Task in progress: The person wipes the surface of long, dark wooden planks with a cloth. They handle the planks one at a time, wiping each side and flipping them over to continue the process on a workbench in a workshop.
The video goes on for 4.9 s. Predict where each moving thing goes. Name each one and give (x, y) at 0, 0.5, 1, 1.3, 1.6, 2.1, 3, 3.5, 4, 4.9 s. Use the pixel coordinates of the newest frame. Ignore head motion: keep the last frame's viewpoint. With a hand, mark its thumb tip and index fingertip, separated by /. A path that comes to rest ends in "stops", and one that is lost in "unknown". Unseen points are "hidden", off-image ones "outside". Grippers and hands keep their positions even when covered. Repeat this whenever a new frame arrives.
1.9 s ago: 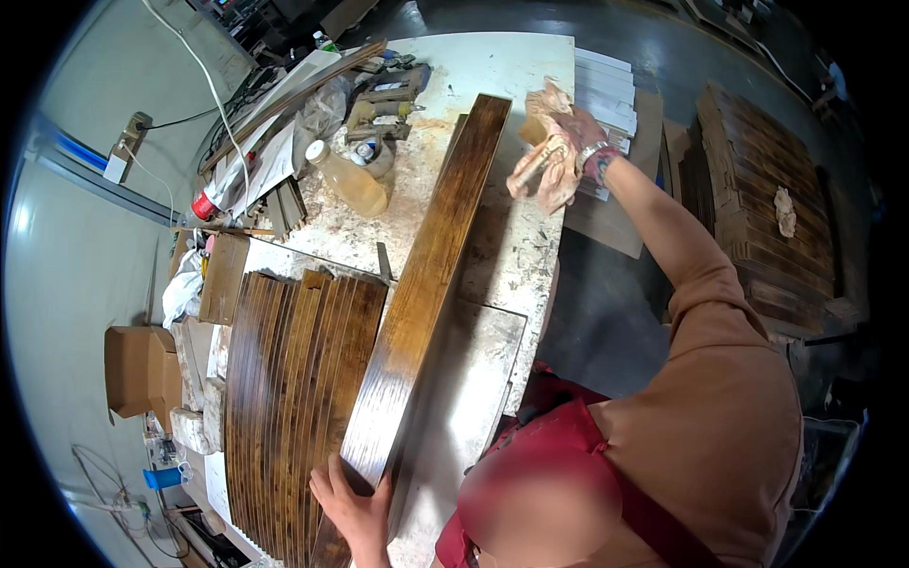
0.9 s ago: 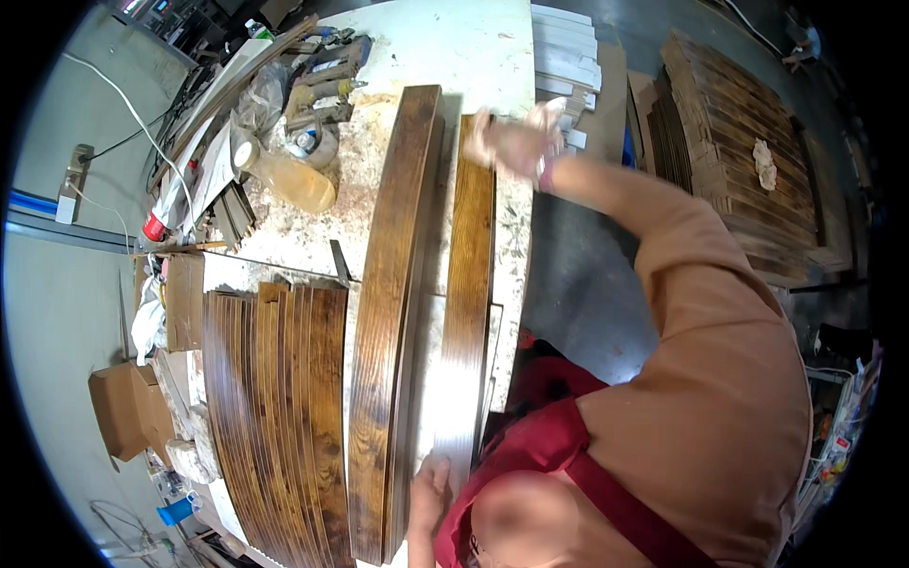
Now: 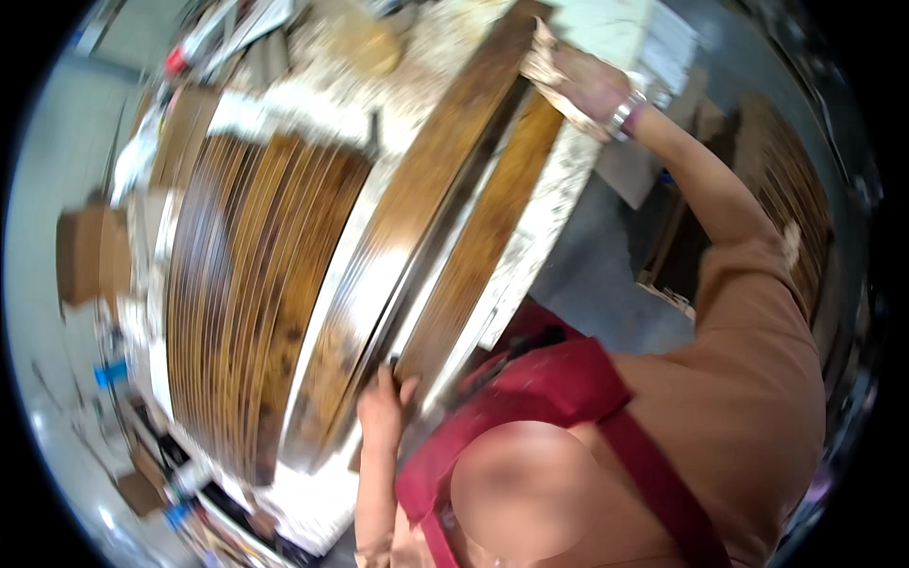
crumpled peach wiping cloth: (554, 78) (561, 105) (384, 398) (388, 414) (473, 307) (363, 444) (507, 190) (492, 221) (616, 87) (584, 185)
long dark wooden plank: (476, 248) (426, 335) (392, 388) (391, 397) (387, 413) (411, 395) (442, 317) (475, 268) (334, 276) (280, 403)
left hand: (415, 382)/(388, 367) (388, 454)/(345, 442) (390, 448)/(340, 445) (391, 450)/(341, 440) (385, 457)/(354, 452) (378, 454)/(356, 445) (361, 477)/(348, 469) (422, 367)/(408, 366) (291, 469)/(277, 471) (263, 432)/(239, 423)
right hand: (555, 86)/(547, 63) (556, 91)/(546, 68) (376, 436)/(365, 429) (377, 446)/(367, 442) (463, 293)/(446, 260) (367, 452)/(350, 441) (514, 185)/(512, 169) (472, 222)/(472, 214) (621, 69)/(620, 57) (588, 147)/(592, 117)

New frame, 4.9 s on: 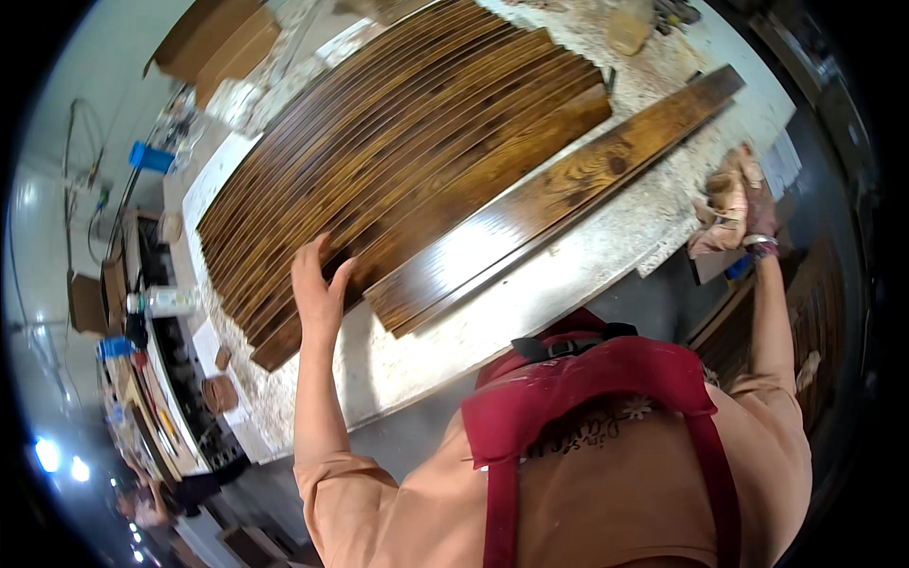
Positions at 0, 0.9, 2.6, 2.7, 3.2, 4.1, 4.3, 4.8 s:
crumpled peach wiping cloth: (723, 206) (614, 120) (489, 233) (557, 173) (573, 160) (553, 196) (649, 114) (718, 78)
long dark wooden plank: (426, 224) (418, 243) (416, 188) stops
long dark wooden plank: (561, 189) (561, 189) (586, 171) (566, 195) (557, 195) (599, 151) (575, 169) (584, 162)
left hand: (348, 262)/(326, 237) (380, 300)/(351, 269) (423, 326)/(385, 285) (430, 325)/(390, 281) (431, 322)/(395, 279) (463, 305)/(425, 251) (466, 302)/(425, 256) (449, 312)/(403, 266)
right hand: (739, 179)/(744, 164) (632, 136)/(624, 105) (437, 278)/(439, 258) (520, 206)/(520, 199) (550, 181)/(550, 169) (498, 227)/(491, 212) (625, 107)/(617, 123) (702, 66)/(699, 78)

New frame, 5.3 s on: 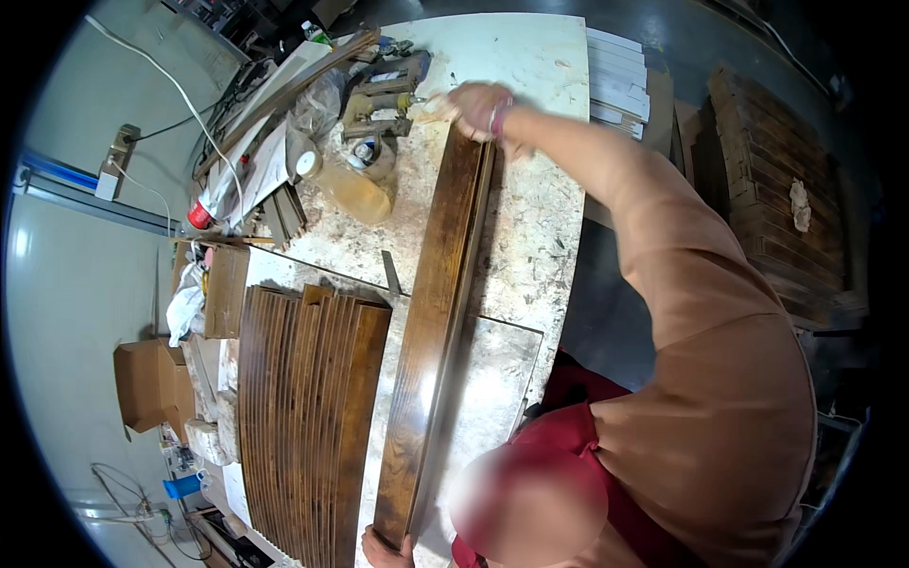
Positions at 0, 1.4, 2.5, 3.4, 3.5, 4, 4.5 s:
crumpled peach wiping cloth: (454, 111) (519, 191) (531, 232) (577, 256) (575, 250) (598, 225) (532, 186)
long dark wooden plank: (436, 305) (434, 276) (434, 276) (432, 292) (431, 301) (526, 335) (500, 332)
clear plastic bottle of yellowish liquid: (348, 187) (409, 173) (352, 161) (339, 198) stops
left hand: (410, 534)/(370, 527) (411, 193)/(431, 147) (367, 169)/(339, 142) (429, 452)/(382, 433) (422, 461)/(376, 441) (496, 462)/(487, 439) (470, 448)/(460, 442)
right hand: (453, 127)/(460, 130) (555, 153)/(516, 148) (569, 187)/(529, 188) (607, 217)/(575, 214) (602, 211)/(571, 209) (623, 187)/(592, 184) (512, 202)/(520, 205)

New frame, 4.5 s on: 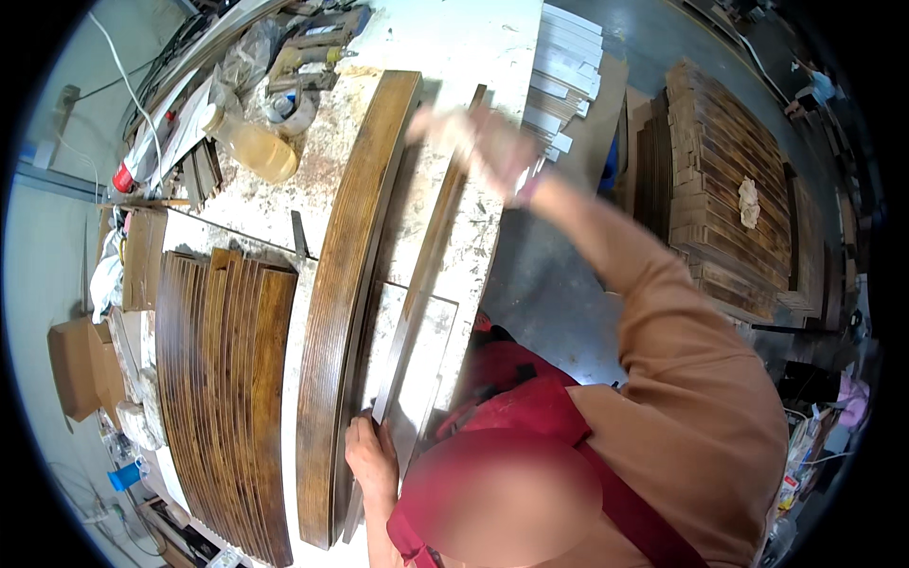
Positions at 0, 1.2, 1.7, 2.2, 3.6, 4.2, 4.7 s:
crumpled peach wiping cloth: (462, 139) (440, 204) (431, 193) (378, 434) (396, 474) (391, 407) (400, 341)
long dark wooden plank: (416, 298) (427, 340) (424, 362) (404, 399) (398, 376) (407, 350) (398, 332)
left hand: (384, 424)/(372, 417) (389, 413)/(382, 416) (403, 517)/(364, 511) (394, 517)/(350, 514) (394, 514)/(346, 516) (393, 520)/(356, 512) (389, 518)/(352, 509)
right hand: (436, 155)/(446, 160) (436, 186)/(427, 181) (432, 186)/(416, 173) (373, 443)/(363, 438) (376, 498)/(374, 492) (390, 404)/(390, 400) (379, 350)/(389, 348)

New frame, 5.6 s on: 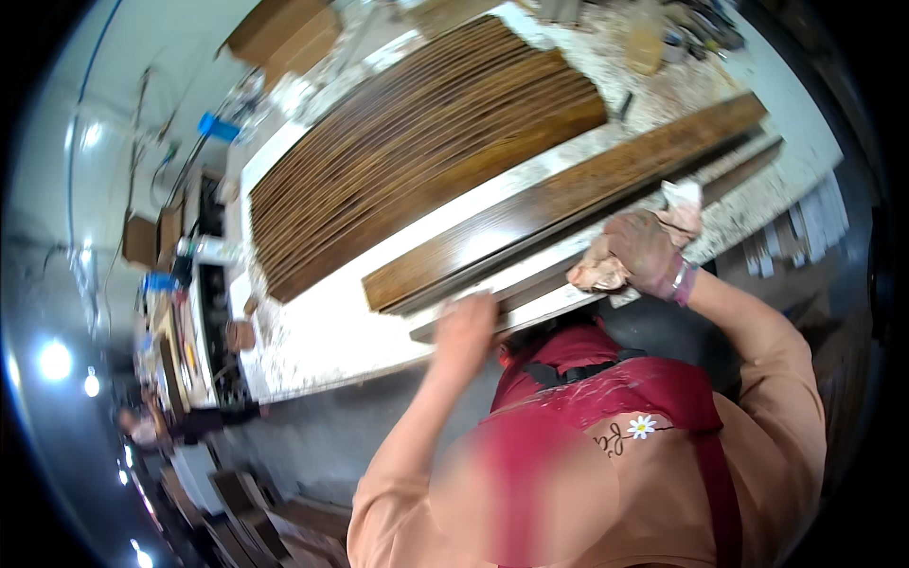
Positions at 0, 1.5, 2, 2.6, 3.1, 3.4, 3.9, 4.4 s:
crumpled peach wiping cloth: (632, 244) (654, 183) (602, 174) (539, 210) (601, 189) (726, 109) (715, 104) (738, 113)
long dark wooden plank: (582, 266) (440, 201) stops
long dark wooden plank: (561, 196) (561, 196) (562, 227) (599, 188) (608, 178) (605, 178) stops
left hand: (500, 330)/(489, 293) (362, 286)/(337, 251) (410, 311)/(387, 271) (432, 304)/(404, 248) (428, 300)/(409, 259) (422, 302)/(399, 260) (410, 305)/(391, 271) (417, 309)/(388, 266)
right hand: (615, 252)/(611, 246) (624, 218)/(642, 154) (570, 177)/(564, 179) (479, 217)/(488, 210) (596, 126)/(607, 152) (703, 101)/(701, 108) (710, 77)/(714, 96) (734, 86)/(730, 82)

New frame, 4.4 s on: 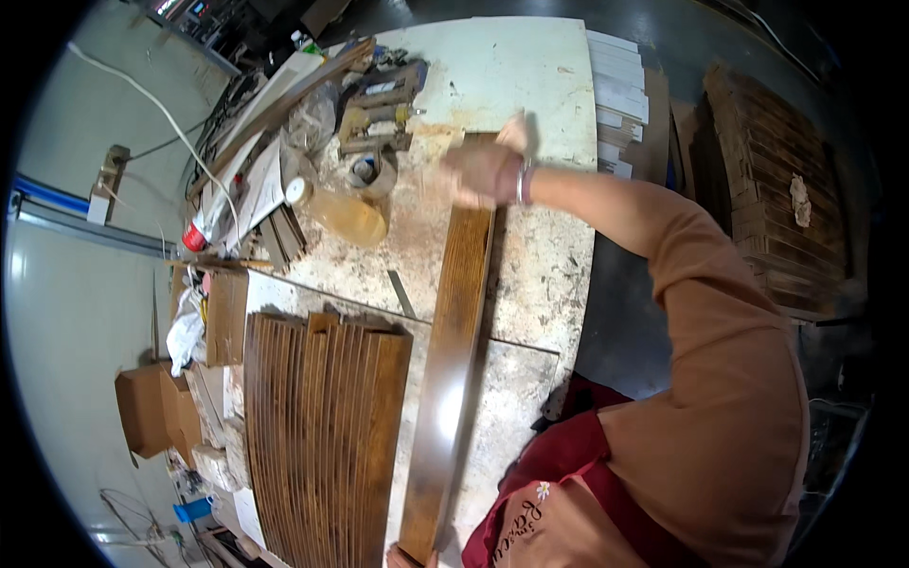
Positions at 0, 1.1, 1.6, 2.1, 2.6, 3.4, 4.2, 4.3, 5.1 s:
crumpled peach wiping cloth: (480, 163) (549, 231) (544, 134) (546, 267) (528, 294) (509, 352) (486, 478) (493, 473) (512, 382)
long dark wooden plank: (452, 341) (523, 353) (517, 329) (513, 341) (501, 396) (486, 467) (485, 484) (484, 482) (500, 390)
left hand: (440, 549)/(396, 541) (483, 543)/(482, 541) (476, 526)/(465, 521) (484, 526)/(472, 523) (491, 524)/(462, 519) (487, 531)/(457, 532) (489, 532)/(446, 531) (489, 531)/(445, 532) (483, 522)/(444, 516)
right hand: (451, 148)/(447, 141) (507, 228)/(521, 244) (520, 131)/(530, 146) (512, 290)/(510, 273) (516, 291)/(507, 277) (499, 372)/(495, 362) (465, 504)/(455, 479) (478, 490)/(470, 483) (454, 433)/(456, 424)

